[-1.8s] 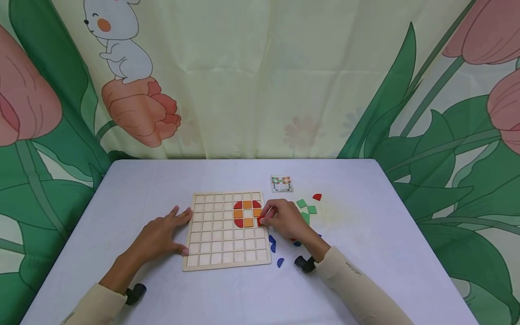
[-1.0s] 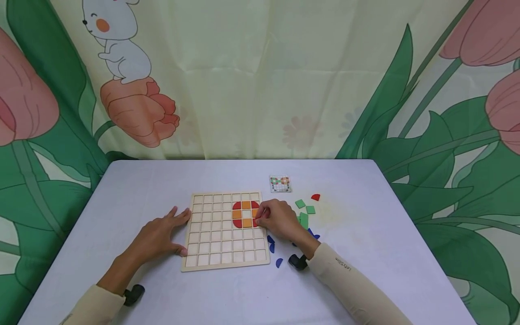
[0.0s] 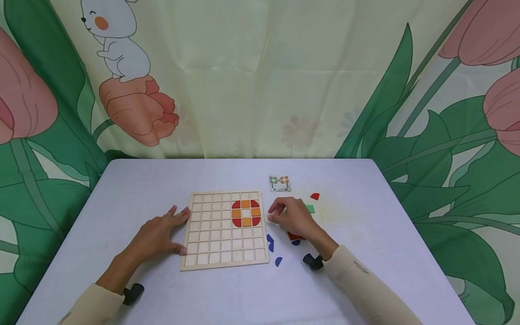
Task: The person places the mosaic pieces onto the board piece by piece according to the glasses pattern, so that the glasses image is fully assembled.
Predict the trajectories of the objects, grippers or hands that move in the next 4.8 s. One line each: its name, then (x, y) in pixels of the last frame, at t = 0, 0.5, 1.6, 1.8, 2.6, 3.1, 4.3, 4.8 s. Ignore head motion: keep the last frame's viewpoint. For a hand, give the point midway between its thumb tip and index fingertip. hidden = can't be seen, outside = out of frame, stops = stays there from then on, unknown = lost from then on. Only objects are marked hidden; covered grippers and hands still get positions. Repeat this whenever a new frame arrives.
blue semicircle tile: (270, 238) (270, 238) (272, 229) (271, 226) (262, 223) (259, 228) (257, 231) (256, 231)
right hand: (270, 217) (272, 235) (272, 233) (271, 230) (264, 224) (262, 227) stops

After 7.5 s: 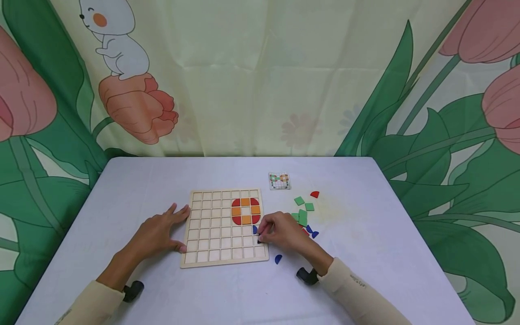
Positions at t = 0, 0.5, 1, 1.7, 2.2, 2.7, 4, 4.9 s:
blue semicircle tile: (278, 258) (278, 258) (278, 258) (278, 258) (278, 259) (277, 261) (259, 251) (249, 254)
right hand: (260, 238) (257, 241) (257, 241) (275, 250) (280, 261) (279, 265) (260, 251) (248, 256)

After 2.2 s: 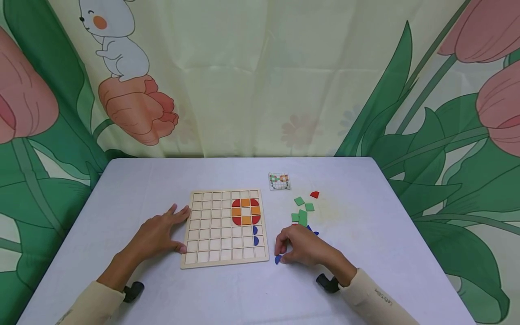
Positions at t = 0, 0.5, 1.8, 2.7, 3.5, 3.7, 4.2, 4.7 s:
blue semicircle tile: (278, 259) (277, 260) (259, 251) (249, 253) stops
right hand: (280, 261) (279, 265) (260, 250) (248, 255) (249, 257) (252, 250) (271, 229) (287, 217)

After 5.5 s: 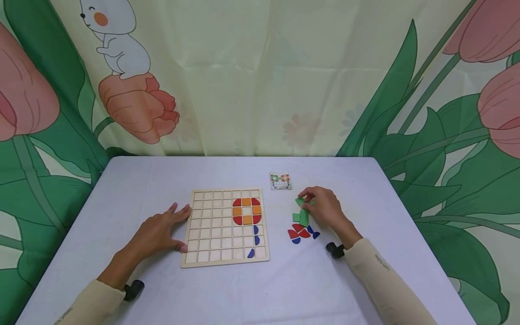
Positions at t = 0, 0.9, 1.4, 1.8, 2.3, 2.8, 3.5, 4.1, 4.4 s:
green square tile: (300, 201) (285, 204) (263, 205) (247, 207) (234, 208) (229, 210) stops
right hand: (303, 202) (288, 203) (266, 205) (251, 207) (237, 208) (231, 210) (230, 212) (244, 210) (257, 212)

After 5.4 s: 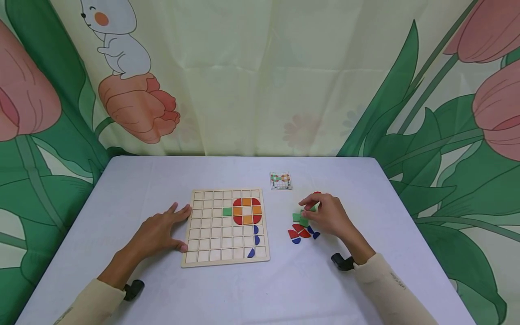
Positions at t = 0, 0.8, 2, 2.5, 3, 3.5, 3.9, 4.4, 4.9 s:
green square tile: (304, 222) (304, 220) (287, 217) (267, 210) (249, 208) (232, 208) (223, 211) (217, 211) (217, 212)
right hand: (304, 211) (305, 219) (289, 216) (270, 209) (251, 208) (234, 208) (224, 210) (219, 209) (219, 212)

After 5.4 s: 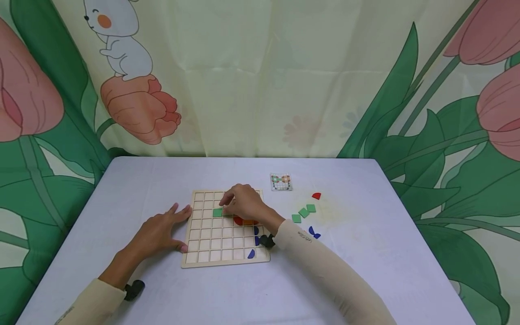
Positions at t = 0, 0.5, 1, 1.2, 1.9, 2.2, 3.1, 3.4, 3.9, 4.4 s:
right hand: (224, 211) (237, 207) (254, 207) (261, 207) (284, 206) (293, 203) (315, 192) (317, 194) (318, 194) (313, 195)

